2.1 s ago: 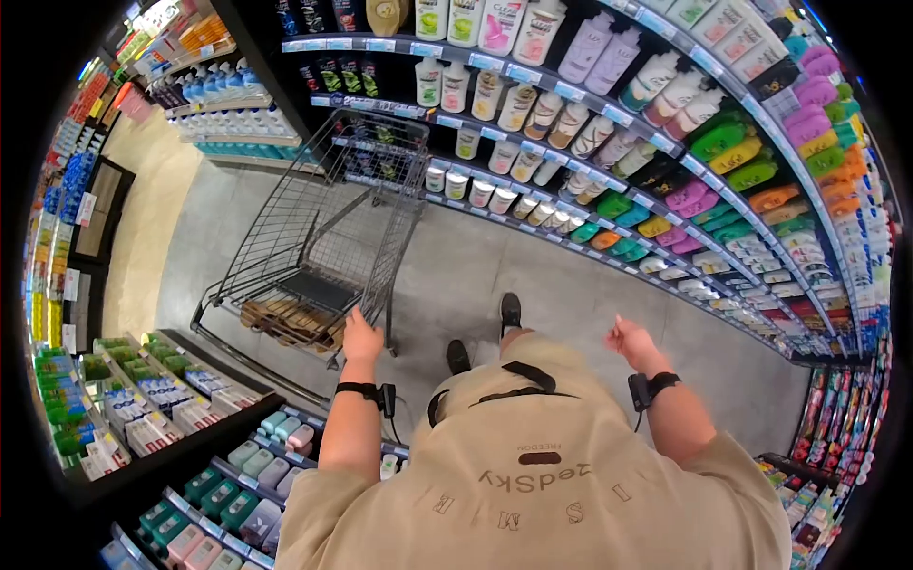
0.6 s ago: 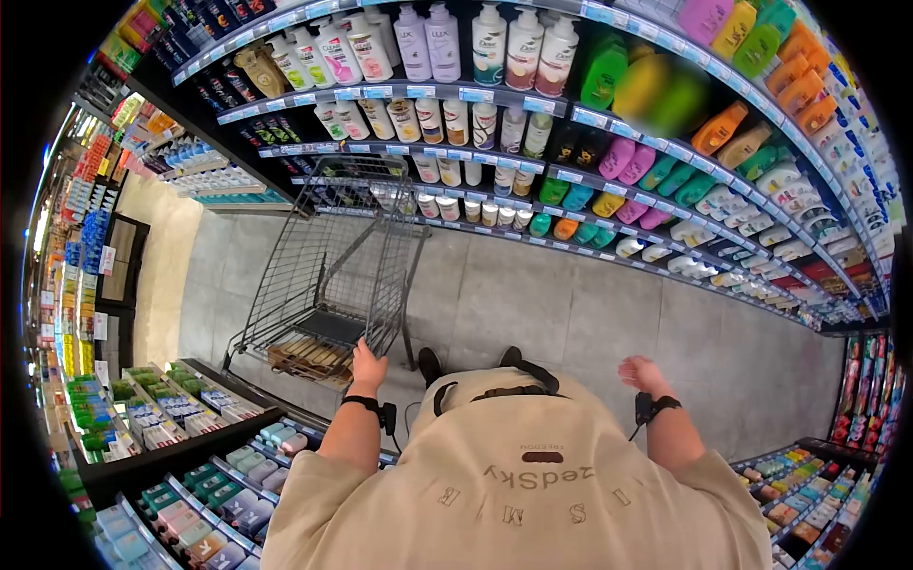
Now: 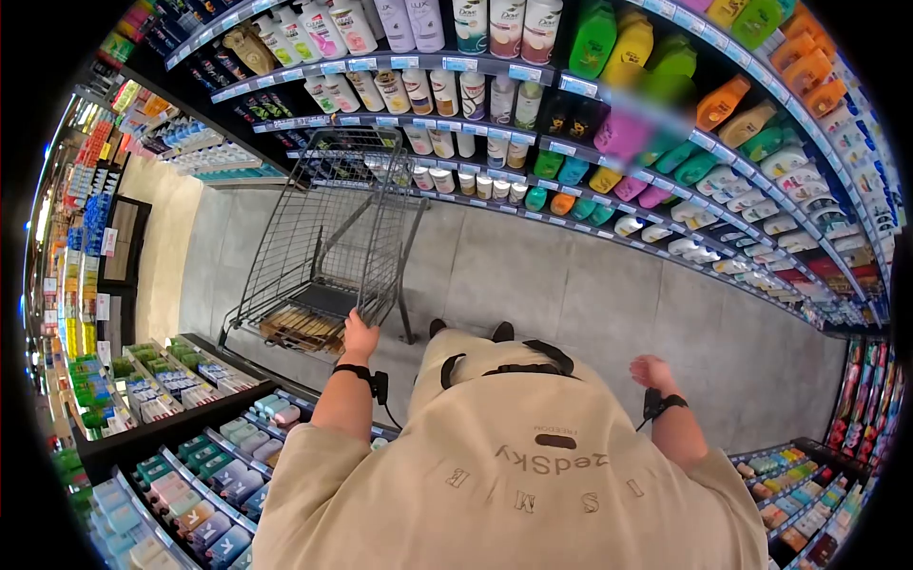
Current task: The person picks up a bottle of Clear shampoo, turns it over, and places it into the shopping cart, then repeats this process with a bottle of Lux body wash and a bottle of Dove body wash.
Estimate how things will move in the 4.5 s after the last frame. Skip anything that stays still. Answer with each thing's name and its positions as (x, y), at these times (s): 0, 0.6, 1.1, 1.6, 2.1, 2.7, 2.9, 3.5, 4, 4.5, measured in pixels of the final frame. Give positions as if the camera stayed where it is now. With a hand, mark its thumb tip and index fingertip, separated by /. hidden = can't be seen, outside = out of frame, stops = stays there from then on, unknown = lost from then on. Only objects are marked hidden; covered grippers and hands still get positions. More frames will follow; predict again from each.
gray wire shopping cart: (331, 239) (341, 248) (349, 246) (347, 242) (333, 230) stops
left hand: (375, 325)/(354, 305) (393, 326)/(368, 305) (398, 326)/(373, 304) (390, 313)/(373, 294) (389, 194)/(381, 173) (437, 24)/(442, 2) (451, 5)/outside outside (468, 6)/outside (472, 12)/outside
right hand: (641, 353)/(634, 355) (638, 343)/(631, 345) (643, 349)/(635, 351) (643, 303)/(635, 306) (630, 214)/(622, 214) (526, 52)/(519, 43) (501, 17)/(497, 3) (478, 10)/outside (482, 19)/outside (487, 24)/outside

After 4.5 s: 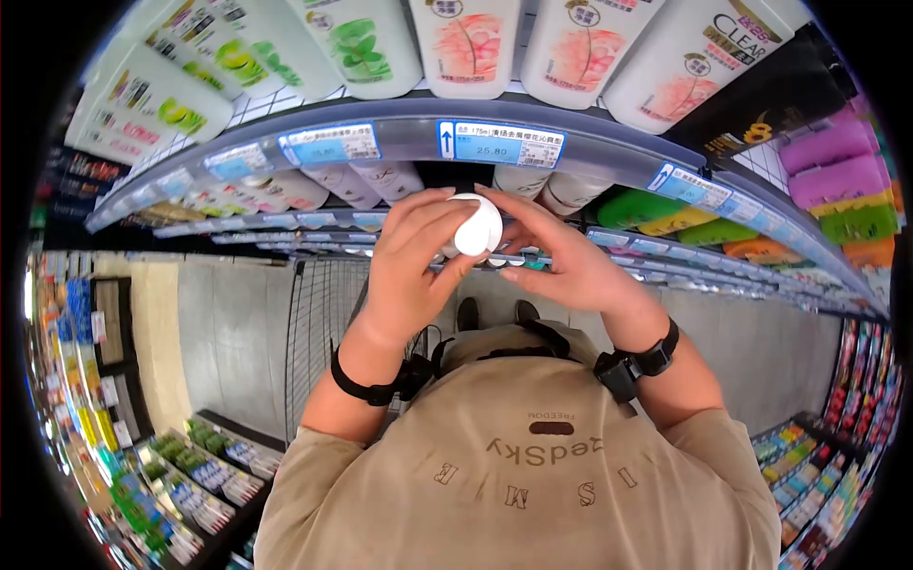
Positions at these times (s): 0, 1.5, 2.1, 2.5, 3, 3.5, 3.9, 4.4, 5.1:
white and teal Dove pump bottle: (475, 229) (459, 447) (432, 505) (426, 511) (391, 498) (382, 445) (402, 415) (409, 400) (402, 405)
left hand: (481, 249)/(472, 209) (407, 496)/(396, 487) (403, 552)/(386, 543) (414, 559)/(399, 549) (391, 549)/(379, 545) (359, 485)/(354, 483) (386, 426)/(381, 431) (407, 415)/(403, 417) (395, 422)/(389, 425)
right hand: (507, 271)/(489, 189) (484, 467)/(461, 450) (426, 529)/(419, 511) (404, 532)/(405, 521) (357, 499)/(362, 492) (357, 424)/(361, 423) (385, 407)/(389, 407) (399, 408)/(405, 410) (411, 393)/(412, 390)

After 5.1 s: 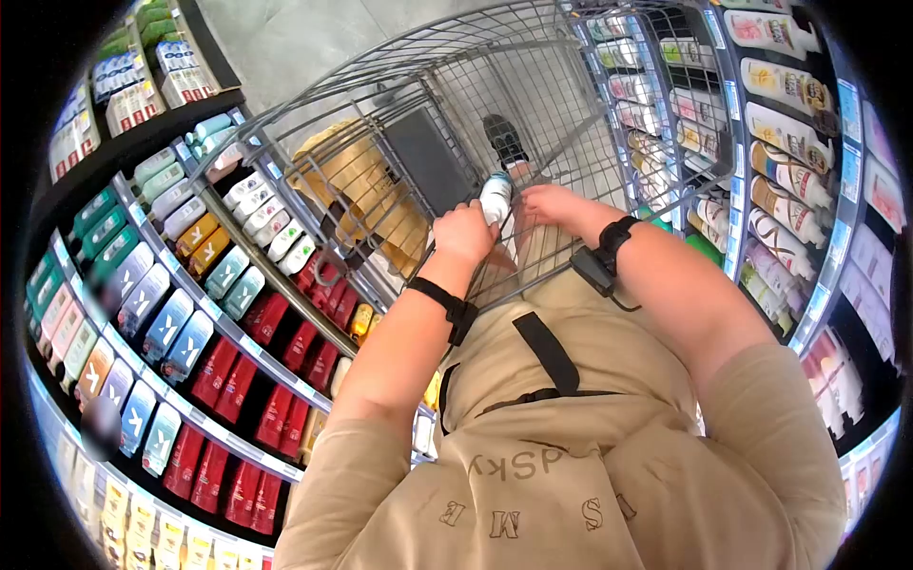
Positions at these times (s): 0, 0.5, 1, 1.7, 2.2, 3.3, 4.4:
left hand: (493, 223)/(472, 211) (423, 298)/(423, 282) (372, 342)/(376, 332) (509, 328)/(514, 317) (729, 371)/(729, 360) (825, 408)/(836, 404) (825, 407)/(843, 391)
right hand: (525, 203)/(516, 194) (562, 204)/(546, 192) (624, 315)/(610, 288) (691, 390)/(688, 376) (731, 426)/(732, 418) (786, 463)/(810, 449) (811, 452)/(835, 436)

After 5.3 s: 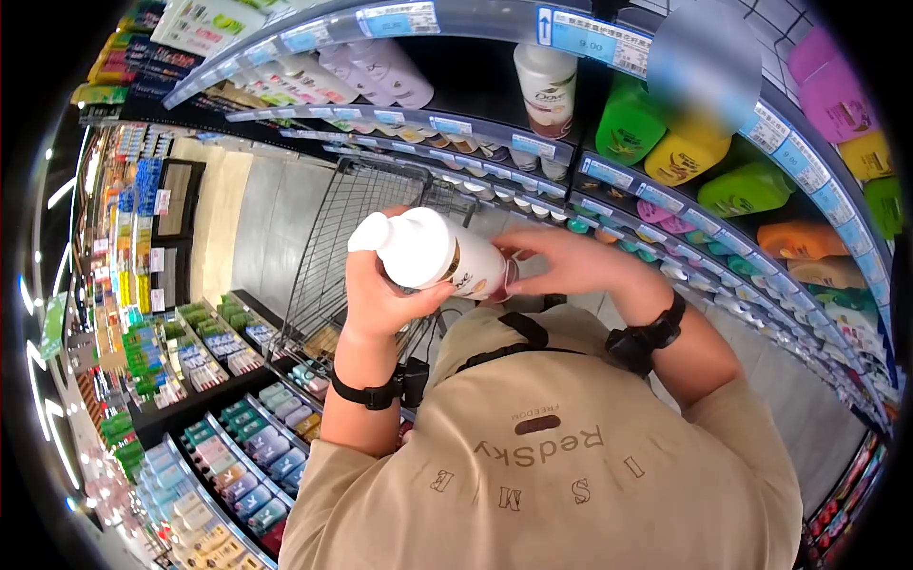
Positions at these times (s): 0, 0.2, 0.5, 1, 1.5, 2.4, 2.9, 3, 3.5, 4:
white and pink Dove pump bottle: (449, 256) (438, 280) (382, 329) (315, 401) (298, 422) (301, 382) (330, 327) (338, 320) (368, 302) (381, 302)
left hand: (457, 284)/(418, 211) (438, 309)/(398, 234) (370, 359)/(337, 286) (272, 404)/(272, 379) (280, 423)/(285, 411) (301, 405)/(308, 403) (318, 337)/(317, 342) (326, 327)/(323, 332) (371, 309)/(367, 314) (387, 312)/(383, 315)
right hand: (513, 286)/(491, 244) (495, 321)/(470, 267) (454, 353)/(428, 305) (349, 393)/(338, 370) (305, 413)/(307, 396) (299, 349)/(304, 346) (344, 297)/(351, 299) (354, 297)/(362, 297) (375, 316)/(383, 311) (381, 313)/(391, 309)

